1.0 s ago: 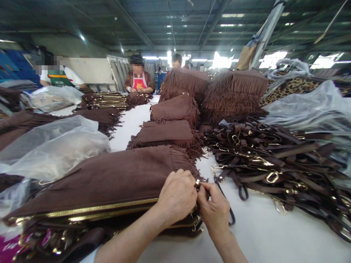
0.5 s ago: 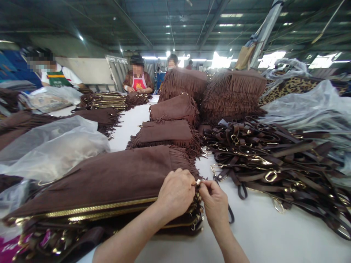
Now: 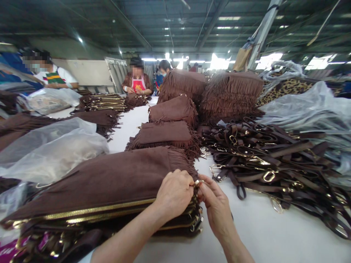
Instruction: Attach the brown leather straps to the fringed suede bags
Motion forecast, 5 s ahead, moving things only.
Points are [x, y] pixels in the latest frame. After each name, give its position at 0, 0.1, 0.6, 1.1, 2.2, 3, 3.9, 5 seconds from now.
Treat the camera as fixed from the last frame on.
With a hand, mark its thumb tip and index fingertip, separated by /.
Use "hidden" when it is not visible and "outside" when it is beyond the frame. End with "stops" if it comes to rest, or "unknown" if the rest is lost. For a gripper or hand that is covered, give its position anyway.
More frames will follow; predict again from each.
stack of brown fringed suede bags with gold zippers: [109, 188] [109, 188] [110, 188] [114, 189] [121, 190] [126, 190] [129, 190] [125, 188]
left hand: [191, 185]/[193, 191] [191, 184]/[193, 190] [189, 186]/[193, 190] [194, 189]/[194, 192] [189, 188]/[197, 180] [204, 192]/[196, 189] [191, 191]/[193, 192] [192, 191]/[193, 194]
right hand: [201, 185]/[198, 178] [197, 185]/[195, 182] [204, 182]/[202, 186] [208, 197]/[205, 201] [197, 185]/[193, 188] [213, 198]/[208, 200] [205, 194]/[197, 190] [202, 189]/[198, 191]

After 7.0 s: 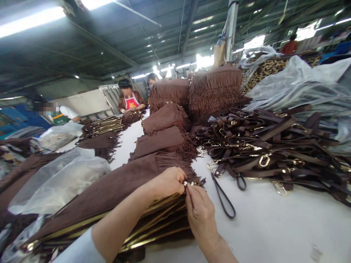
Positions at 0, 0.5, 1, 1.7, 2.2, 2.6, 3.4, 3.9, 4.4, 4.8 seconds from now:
right hand: [190, 192]/[185, 185] [189, 187]/[185, 195] [192, 189]/[186, 187] [189, 186]/[185, 186] [192, 187]/[189, 191] [193, 194]/[190, 198] [202, 188]/[198, 190] [199, 189]/[196, 189] [197, 194]/[196, 201] [197, 192]/[195, 197]

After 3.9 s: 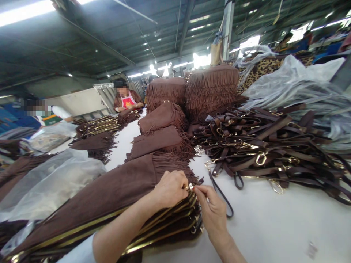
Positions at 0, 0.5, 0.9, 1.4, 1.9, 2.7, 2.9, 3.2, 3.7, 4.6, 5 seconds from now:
left hand: [185, 192]/[184, 195] [186, 190]/[186, 195] [191, 194]/[188, 197] [189, 193]/[187, 198] [185, 188]/[186, 194] [184, 191]/[187, 190] [184, 190]/[187, 188] [184, 188]/[187, 186] unknown
right hand: [197, 190]/[194, 190] [195, 195]/[194, 202] [195, 193]/[192, 198] [194, 193]/[194, 198] [195, 192]/[192, 194] [195, 189]/[192, 186] [194, 191]/[189, 183] [192, 191]/[186, 179] [192, 181]/[189, 183] [195, 178]/[194, 183] [193, 190]/[191, 187]

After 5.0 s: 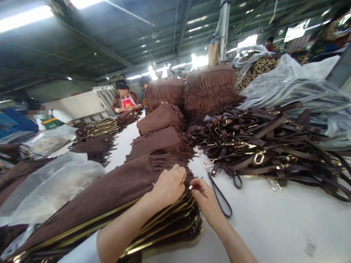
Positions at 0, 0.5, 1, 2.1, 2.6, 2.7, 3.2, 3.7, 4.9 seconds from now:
left hand: [180, 182]/[185, 182] [188, 192]/[187, 194] [188, 189]/[186, 194] [183, 191]/[186, 193] [182, 190]/[186, 191] [182, 190]/[185, 191] [181, 190]/[185, 191] [182, 191]/[184, 191] [187, 192]/[186, 193]
right hand: [191, 191]/[189, 187] [193, 192]/[192, 187] [193, 190]/[191, 193] [195, 192]/[192, 189] [190, 190]/[185, 186] [189, 189]/[185, 188] [189, 189]/[185, 188] [194, 188]/[190, 189] [203, 193]/[198, 191]

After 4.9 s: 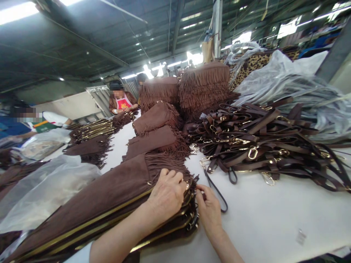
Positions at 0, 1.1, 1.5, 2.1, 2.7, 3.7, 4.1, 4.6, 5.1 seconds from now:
left hand: [183, 189]/[182, 191] [186, 191]/[182, 191] [185, 187]/[184, 191] [190, 185]/[186, 190] [190, 188]/[187, 192] [190, 190]/[187, 193] [191, 191]/[188, 193] [190, 187]/[187, 193] [186, 187]/[188, 191]
right hand: [198, 190]/[194, 188] [192, 189]/[192, 188] [193, 186]/[192, 183] [195, 187]/[194, 185] [193, 187]/[193, 191] [194, 189]/[194, 191] [194, 186]/[194, 193] [193, 188]/[195, 196] [192, 184]/[193, 186]

